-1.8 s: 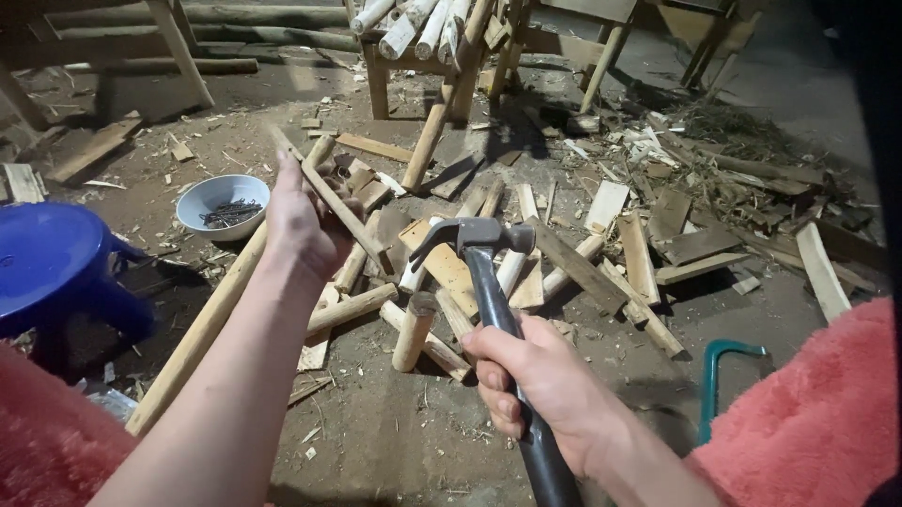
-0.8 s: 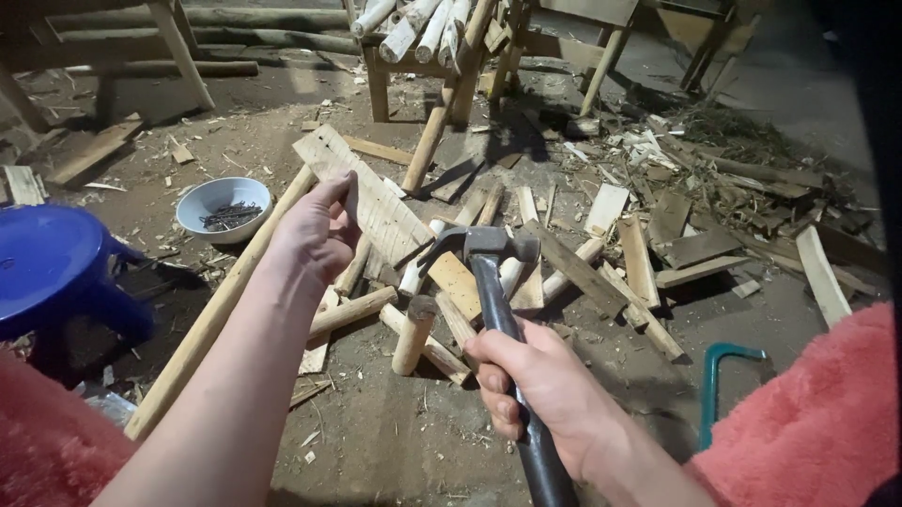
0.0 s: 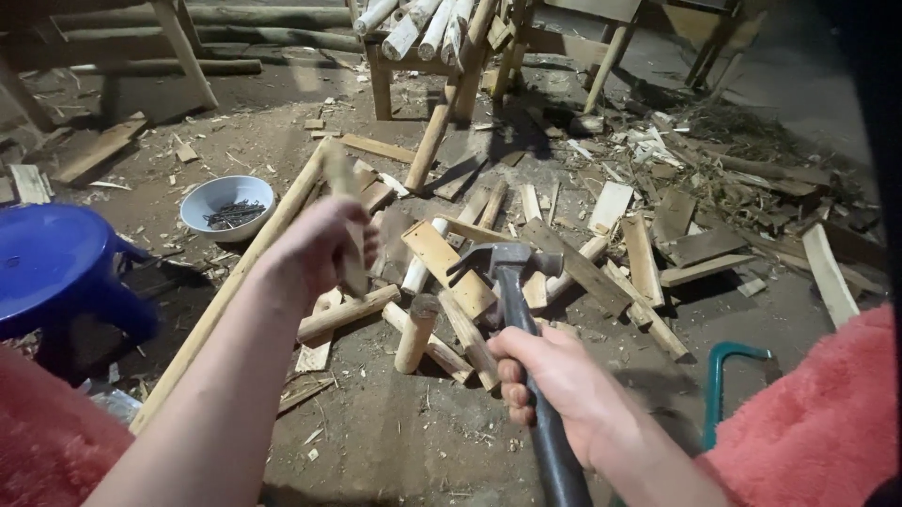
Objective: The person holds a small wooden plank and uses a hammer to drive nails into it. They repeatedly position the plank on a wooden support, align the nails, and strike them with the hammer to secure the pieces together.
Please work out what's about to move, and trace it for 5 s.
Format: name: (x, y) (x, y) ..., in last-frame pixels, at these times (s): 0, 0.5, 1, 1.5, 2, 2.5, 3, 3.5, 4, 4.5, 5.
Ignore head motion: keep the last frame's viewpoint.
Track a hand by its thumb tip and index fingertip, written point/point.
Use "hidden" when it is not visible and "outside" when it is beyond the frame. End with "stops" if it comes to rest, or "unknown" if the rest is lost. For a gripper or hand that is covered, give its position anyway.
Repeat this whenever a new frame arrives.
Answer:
claw hammer with black handle: (524, 345) (546, 324) (525, 364) (512, 340) (487, 297) (488, 295) (470, 325) (491, 327) (493, 326) (508, 300) (507, 303)
small flat wooden plank: (345, 218) (428, 302) (415, 295) (412, 302) (407, 304) (407, 305) (398, 309) (402, 305) (404, 307) stops
left hand: (362, 211)/(364, 197) (435, 327)/(408, 317) (420, 330)/(396, 314) (414, 339)/(390, 331) (400, 341)/(386, 320) (396, 343)/(386, 325) (392, 345)/(386, 325) (389, 341)/(386, 326) (391, 346)/(386, 327) (391, 345)/(389, 323) (394, 342)/(394, 322)
right hand: (496, 343)/(500, 347) (518, 331)/(519, 336) (498, 340)/(495, 360) (487, 329)/(481, 327) (458, 307)/(472, 229) (458, 309)/(469, 224) (447, 325)/(458, 248) (470, 307)/(487, 247) (469, 302)/(486, 242) (479, 277)/(507, 210) (475, 285)/(508, 220)

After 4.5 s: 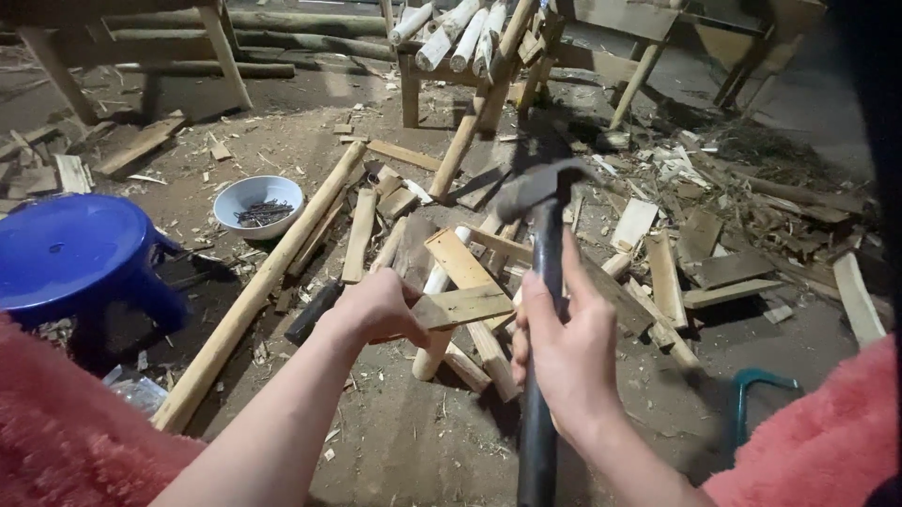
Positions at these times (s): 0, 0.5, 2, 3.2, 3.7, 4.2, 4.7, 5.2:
claw hammer with black handle: (544, 310) (543, 313) (518, 334) (614, 315) (612, 315) (596, 333) (582, 341) (572, 349)
small flat wooden plank: (437, 311) (441, 307) (434, 306) (520, 260) (524, 246) (508, 221) (503, 217) (502, 235)
left hand: (422, 347)/(419, 326) (424, 345)/(424, 325) (434, 341)/(425, 318) (497, 239)/(531, 278) (489, 229)/(514, 266) (490, 228)/(524, 244) (500, 263)/(511, 229) (490, 279)/(511, 252)
right hand: (518, 285)/(546, 222) (513, 293)/(545, 232) (491, 326)/(515, 273) (585, 265)/(604, 285) (601, 257)/(589, 264) (569, 287)/(566, 297) (548, 302)/(550, 329) (545, 310)/(538, 319)

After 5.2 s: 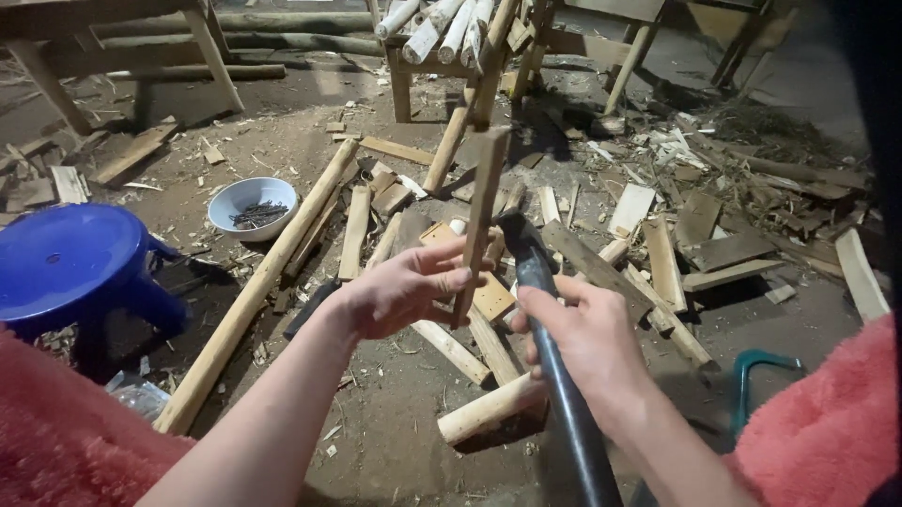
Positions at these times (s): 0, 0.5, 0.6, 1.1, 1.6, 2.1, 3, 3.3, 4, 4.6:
claw hammer with black handle: (550, 338) (554, 334) (551, 334) (558, 330) (571, 334) (568, 334) (548, 343) (540, 343) (530, 351) (502, 381)
small flat wooden plank: (479, 225) (452, 230) (452, 236) (465, 228) (485, 240) (477, 251) (392, 232) (386, 237) (356, 305) (360, 337)
left hand: (467, 271)/(491, 243) (447, 232)/(470, 243) (433, 205)/(467, 237) (468, 237)/(477, 236) (484, 242)/(503, 254) (472, 225)/(493, 252) (353, 195)/(430, 200) (341, 203)/(422, 196) (358, 301)/(361, 306) (341, 326)/(340, 331)
right hand: (521, 299)/(515, 308) (519, 297)/(518, 316) (519, 295)/(520, 317) (528, 289)/(523, 312) (546, 284)/(547, 303) (539, 287)/(542, 308) (518, 301)/(521, 320) (512, 302)/(509, 311) (502, 318)/(493, 298) (474, 370)/(482, 353)

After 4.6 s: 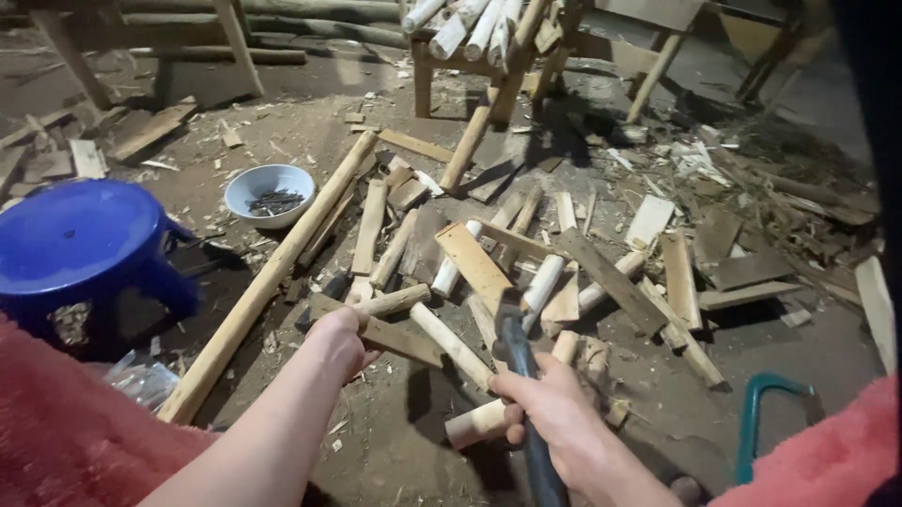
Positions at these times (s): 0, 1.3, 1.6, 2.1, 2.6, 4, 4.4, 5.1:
claw hammer with black handle: (524, 387) (448, 393) (464, 348) (467, 346) (474, 349) (474, 367) (471, 393) (473, 380)
small flat wooden plank: (376, 331) (358, 377) (362, 374) (359, 367) (359, 371) (363, 361) (362, 363) (345, 339)
left hand: (359, 319)/(356, 323) (336, 373)/(340, 381) (332, 372)/(336, 378) (334, 363)/(331, 377) (331, 368)/(317, 392) (310, 413)/(345, 381) (337, 359)/(326, 377) (317, 331)/(321, 348)
right hand: (498, 375)/(504, 357) (432, 394)/(445, 345) (446, 349)/(468, 293) (448, 340)/(471, 290) (451, 352)/(473, 299) (452, 359)/(464, 309) (451, 386)/(456, 329) (462, 338)/(470, 331)

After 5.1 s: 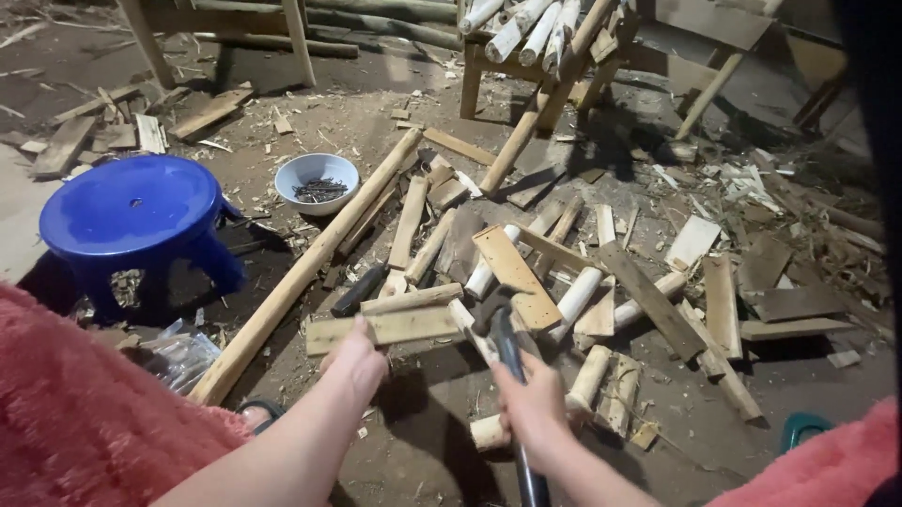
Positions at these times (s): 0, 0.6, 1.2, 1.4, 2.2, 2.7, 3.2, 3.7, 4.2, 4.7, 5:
claw hammer with black handle: (514, 383) (635, 330) (639, 338) (632, 336) (619, 342) (594, 339) (588, 337) (608, 350) (603, 381) (540, 408) (523, 395)
small flat wooden plank: (382, 330) (459, 246) (491, 251) (488, 247) (434, 202) (408, 199) (426, 226) (440, 209) (428, 248) (424, 325) (426, 353)
left hand: (357, 319)/(358, 336) (413, 220)/(429, 230) (472, 204)/(459, 222) (463, 206)/(443, 214) (344, 180)/(430, 132) (337, 163)/(396, 153) (367, 148)/(401, 171) (398, 167)/(409, 178) (382, 207)/(409, 221) (350, 289)/(376, 287) (396, 319)/(393, 319)
right hand: (506, 341)/(514, 335) (593, 290)/(612, 293) (590, 301)/(622, 304) (580, 305)/(613, 306) (586, 337)/(601, 309) (590, 358)/(594, 330) (590, 357)/(589, 318) (584, 346)/(588, 329) (575, 361)/(581, 355) (518, 405)/(533, 372) (505, 393)/(511, 377)

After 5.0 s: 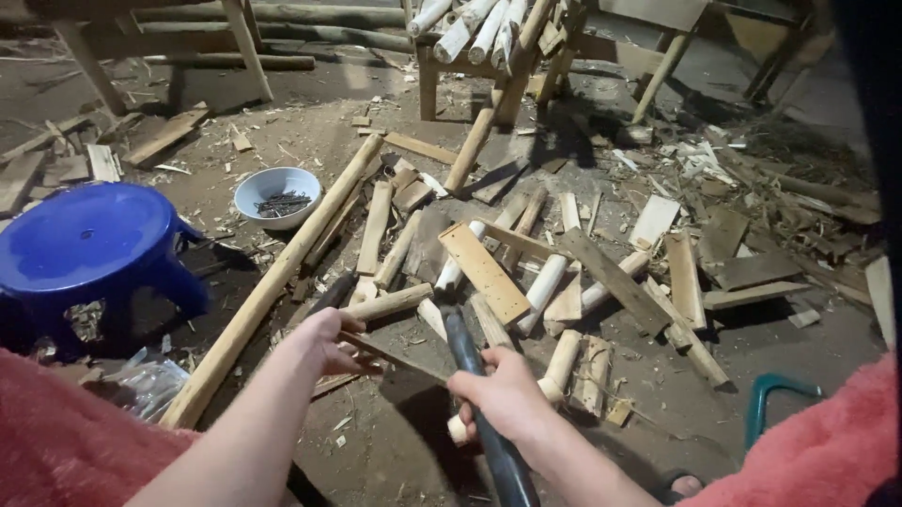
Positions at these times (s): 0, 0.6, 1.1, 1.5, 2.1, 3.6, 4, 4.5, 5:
claw hammer with black handle: (476, 387) (461, 400) (437, 376) (441, 373) (450, 367) (448, 346) (452, 366) (461, 379) (619, 377)
small flat wooden plank: (386, 356) (360, 351) (362, 378) (359, 382) (362, 381) (362, 373) (362, 374) (369, 363) (343, 278)
left hand: (353, 325)/(349, 325) (323, 361)/(327, 364) (266, 414)/(289, 416) (264, 416)/(288, 421) (272, 421)/(278, 415) (309, 402)/(307, 403) (315, 398)/(312, 407) (314, 382)/(319, 388) (287, 281)/(298, 299)
right hand: (457, 387)/(465, 370) (442, 401)/(442, 394) (421, 382)/(427, 370) (427, 366)/(431, 381) (436, 370)/(445, 379) (432, 354)/(438, 376) (440, 366)/(444, 385) (451, 379)/(455, 398) (600, 359)/(606, 369)

